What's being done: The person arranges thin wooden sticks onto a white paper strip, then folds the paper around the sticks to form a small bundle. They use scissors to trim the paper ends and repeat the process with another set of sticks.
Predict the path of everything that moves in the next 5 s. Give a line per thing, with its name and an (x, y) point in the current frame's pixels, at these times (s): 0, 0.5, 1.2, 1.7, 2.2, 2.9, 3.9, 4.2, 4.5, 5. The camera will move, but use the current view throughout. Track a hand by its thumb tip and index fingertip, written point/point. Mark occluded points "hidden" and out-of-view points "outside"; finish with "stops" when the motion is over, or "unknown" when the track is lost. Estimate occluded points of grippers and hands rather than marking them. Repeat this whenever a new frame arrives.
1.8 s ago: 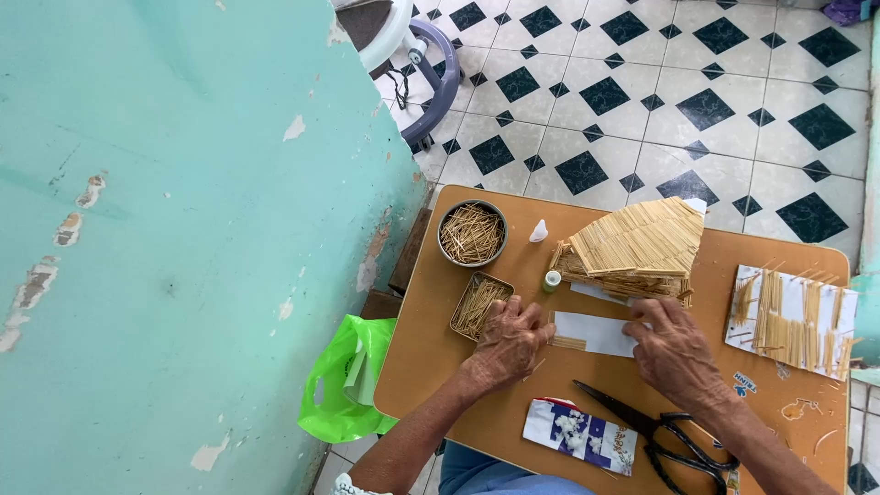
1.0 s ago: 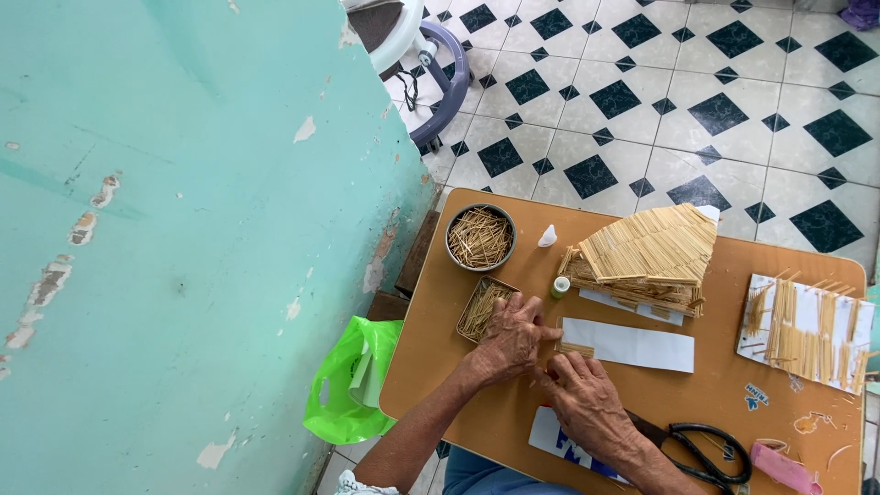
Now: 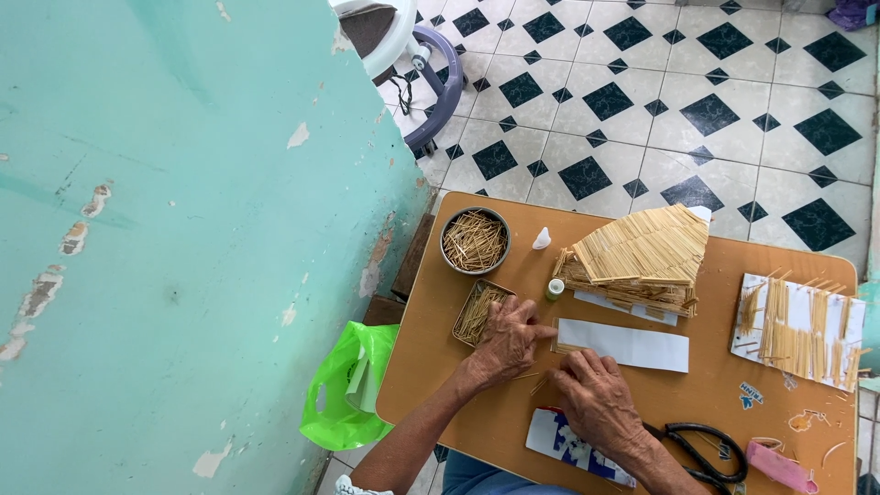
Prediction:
thin wooden stick: (539, 386) (554, 380) (561, 374) (566, 370) (577, 350) (569, 346) (578, 348) (579, 348) hidden hidden
left hand: (533, 336)/(554, 338) (520, 341)/(543, 336) (556, 374)/(551, 374) (540, 370)/(541, 371) (536, 361)/(545, 350) (544, 353)/(548, 342) (555, 357)/(566, 342) stops
right hand: (562, 384)/(550, 374) (579, 381)/(568, 372) (584, 372)/(577, 364) (584, 377)/(577, 368) (611, 359)/(602, 344) (596, 360)/(589, 341) (608, 358)/(595, 339) (611, 356)/(600, 342) (582, 354)/(582, 340) (583, 354)/(584, 342)

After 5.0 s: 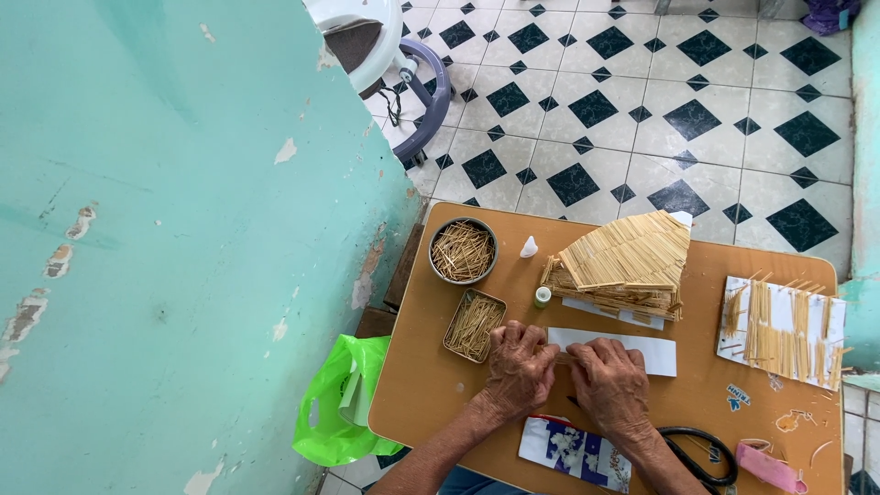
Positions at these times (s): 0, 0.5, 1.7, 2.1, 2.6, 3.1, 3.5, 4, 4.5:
left hand: (545, 366)/(556, 347) (538, 360)/(538, 349) (548, 370)/(559, 351) stops
right hand: (571, 361)/(572, 349) (565, 358)/(569, 352) (565, 359)/(569, 354) (572, 362)/(573, 349) (601, 367)/(602, 335) (585, 369)/(585, 338) (582, 366)/(579, 336) (599, 372)/(599, 336) (578, 367)/(579, 338)

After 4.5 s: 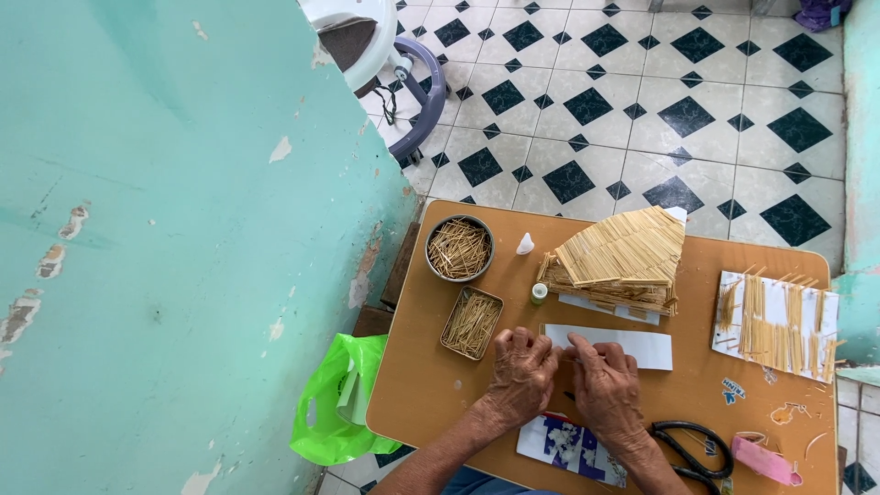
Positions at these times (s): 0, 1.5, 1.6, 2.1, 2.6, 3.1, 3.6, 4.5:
left hand: (550, 367)/(558, 347) (502, 370)/(522, 350) (497, 370)/(518, 353) (531, 382)/(527, 378) (532, 392)/(531, 383) (533, 386)/(529, 383) (530, 391)/(529, 384) (551, 366)/(546, 343)
right hand: (575, 362)/(575, 334) (545, 378)/(538, 352) (544, 381)/(537, 359) (556, 373)/(547, 354) (557, 375)/(557, 365) (547, 381)/(553, 372) (553, 382)/(557, 377) (601, 341)/(603, 339)

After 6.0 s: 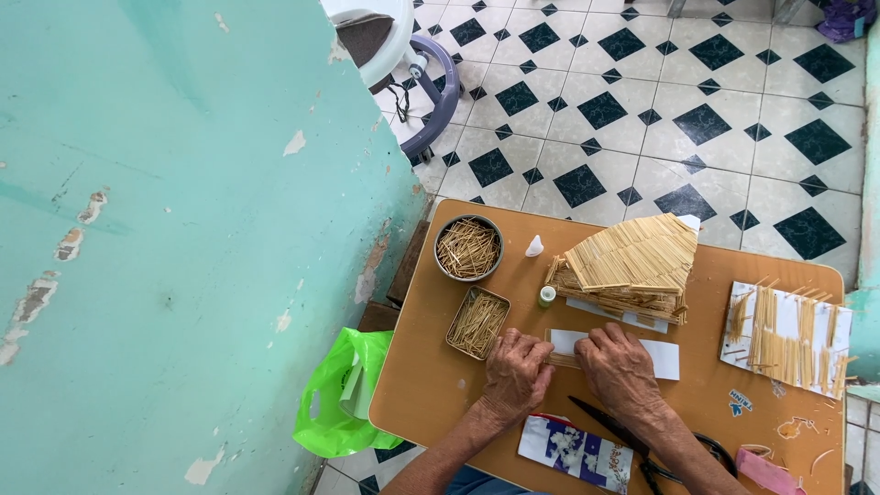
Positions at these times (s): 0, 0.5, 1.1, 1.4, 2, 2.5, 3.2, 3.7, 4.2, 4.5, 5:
right hand: (579, 349)/(587, 353) (581, 353)/(582, 349) (593, 356)/(586, 334) (588, 359)/(582, 340) (585, 360)/(575, 347) (592, 361)/(583, 347) (586, 363)/(582, 347) (575, 370)/(567, 352) (576, 367)/(572, 351) (572, 375)/(566, 355) (579, 372)/(568, 356)

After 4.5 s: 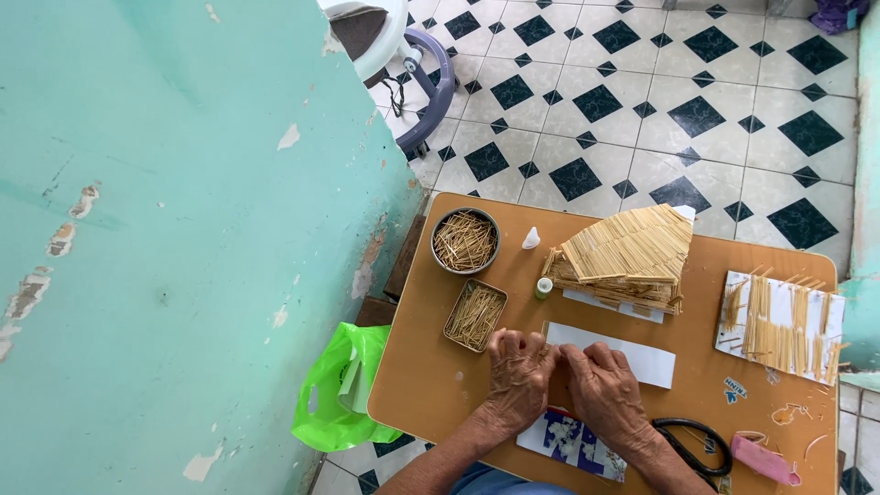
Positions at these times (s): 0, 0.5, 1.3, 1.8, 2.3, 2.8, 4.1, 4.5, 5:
left hand: (540, 367)/(555, 349) (538, 370)/(555, 345) (543, 366)/(550, 352) (549, 351)/(550, 350) (513, 350)/(519, 341) (483, 363)/(493, 349) (540, 360)/(544, 342) (493, 342)/(500, 331) (516, 356)/(521, 347)
right hand: (570, 367)/(564, 347) (577, 364)/(566, 348) (605, 363)/(602, 332) (563, 356)/(562, 334) (578, 356)/(573, 336) (519, 373)/(527, 367) (600, 355)/(601, 347) (599, 354)/(599, 347) (592, 355)/(594, 348)

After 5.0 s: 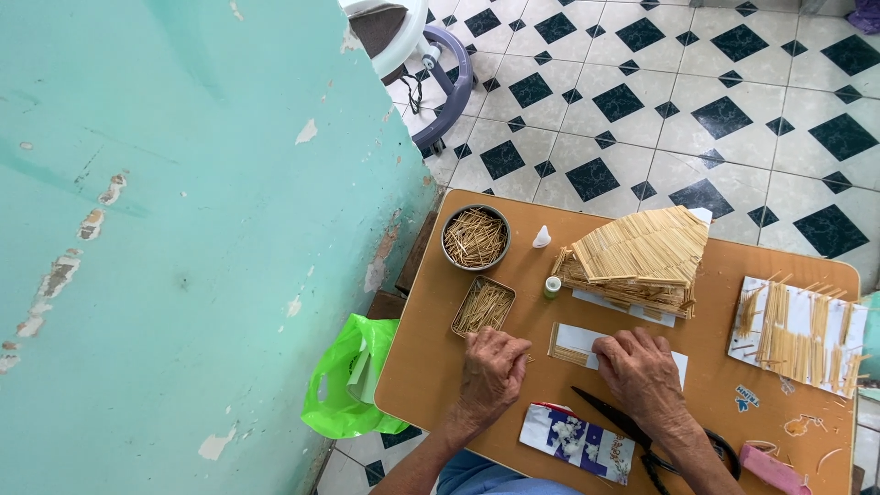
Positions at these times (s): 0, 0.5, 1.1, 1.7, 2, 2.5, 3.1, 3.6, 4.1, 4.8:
left hand: (522, 353)/(528, 344) (549, 360)/(552, 338) (547, 355)/(553, 334) (546, 351)/(552, 330) (546, 351)/(553, 330) (547, 349)/(554, 329) (554, 348)/(560, 343) stops
right hand: (600, 355)/(602, 348) (597, 350)/(597, 345) (588, 349)/(592, 348) (585, 348)/(588, 349) (586, 348)/(589, 349) (584, 349)/(588, 350) (586, 352)/(589, 350) (590, 352)/(587, 338) (595, 355)/(592, 338) (584, 353)/(585, 345)

